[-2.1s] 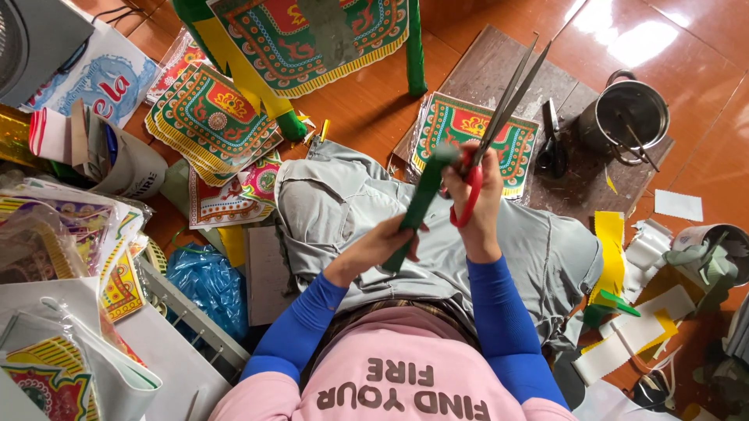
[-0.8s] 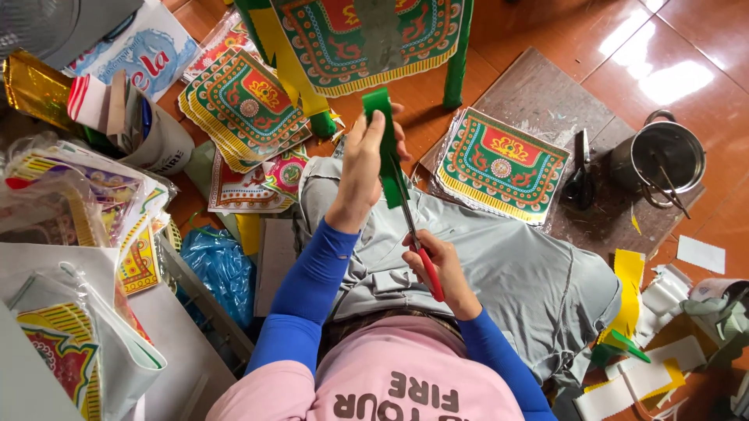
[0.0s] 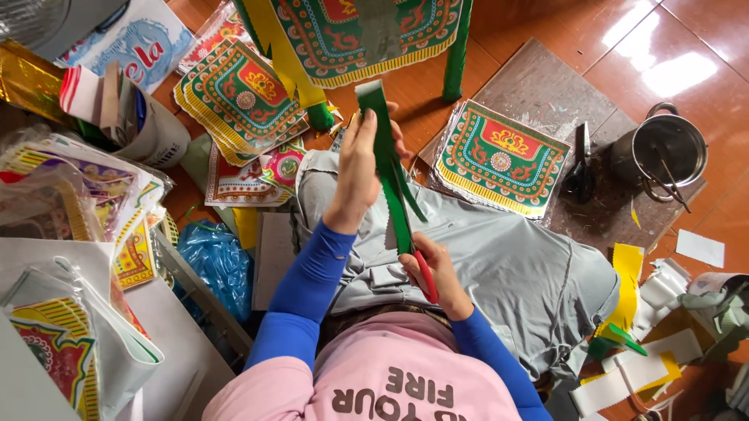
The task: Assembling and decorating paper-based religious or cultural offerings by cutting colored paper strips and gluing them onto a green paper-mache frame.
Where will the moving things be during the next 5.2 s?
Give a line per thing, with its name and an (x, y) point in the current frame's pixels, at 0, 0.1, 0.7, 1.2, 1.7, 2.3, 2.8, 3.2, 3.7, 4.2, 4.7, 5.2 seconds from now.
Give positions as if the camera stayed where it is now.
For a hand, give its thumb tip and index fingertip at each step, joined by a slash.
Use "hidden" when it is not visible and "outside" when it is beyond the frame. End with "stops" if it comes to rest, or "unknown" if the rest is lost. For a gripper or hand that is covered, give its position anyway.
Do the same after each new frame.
red-handled scissors: (415, 255) (414, 253) (416, 240) (421, 231) (433, 219) (402, 240) (410, 232) (411, 234) (412, 240) (417, 247) (413, 244) (410, 242)
green paper strip: (390, 164) (388, 167) (401, 177) (412, 196) (417, 186) (375, 139) (400, 154) (403, 163) (401, 176) (401, 158) (388, 171) (384, 178)
left hand: (370, 113)/(392, 108) (370, 116)/(394, 113) (385, 128)/(382, 142) (407, 150)/(408, 161) (404, 210)/(408, 207) (361, 98)/(379, 101) (381, 124)/(401, 129) (383, 133)/(402, 142) (378, 128)/(396, 137) (383, 125)/(402, 128) (372, 132)/(369, 120) (358, 133)/(373, 138)
right hand: (399, 254)/(402, 255) (399, 253)/(399, 248) (398, 245)/(407, 245) (402, 230)/(407, 228) (418, 228)/(410, 226) (401, 257)/(387, 237) (397, 243)/(397, 229) (394, 244)/(395, 232) (394, 244)/(396, 239) (397, 241)/(400, 237) (396, 251)/(407, 242) (395, 257)/(405, 235)

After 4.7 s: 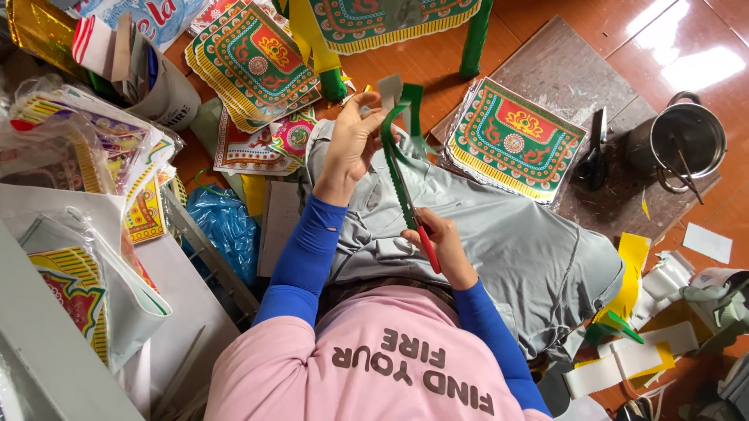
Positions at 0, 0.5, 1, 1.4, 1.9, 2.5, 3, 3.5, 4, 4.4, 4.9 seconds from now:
red-handled scissors: (418, 226) (414, 224) (411, 227) (412, 220) (415, 215) (415, 211) (419, 209) (422, 210) (425, 210) (425, 213) (436, 211)
green paper strip: (397, 150) (392, 157) (385, 162) (381, 143) (386, 140) (391, 140) (396, 132) (401, 134) (413, 147) (415, 149) (430, 157)
left hand: (383, 108)/(381, 96) (369, 109)/(384, 115) (371, 124)/(380, 124) (363, 101)/(364, 102) (374, 110)/(363, 104) (375, 110)/(367, 107) (389, 121)/(380, 83) (394, 124)/(384, 72) (405, 135)/(392, 87) (405, 134)/(392, 93) (420, 151)/(418, 113)
right hand: (401, 232)/(411, 224) (399, 238)/(410, 217) (398, 241)/(410, 220) (403, 236)/(411, 219) (405, 230)/(412, 215) (403, 226)/(416, 207) (405, 227)/(411, 208) (409, 227)/(413, 212) (408, 223)/(415, 209) (409, 227)/(415, 213) (417, 216)/(430, 203)

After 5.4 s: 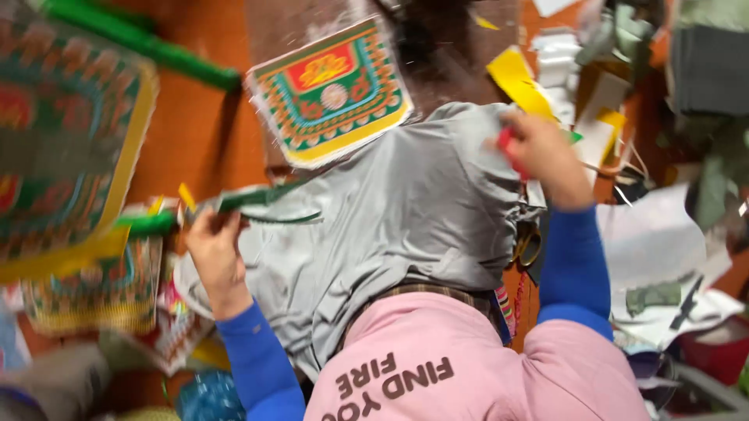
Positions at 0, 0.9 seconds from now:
red-handled scissors: (510, 146) (455, 87)
green paper strip: (260, 203) (321, 211)
left hand: (237, 213)/(232, 209) (316, 214)/(313, 204)
right hand: (488, 149)/(499, 130) (401, 150)/(403, 153)

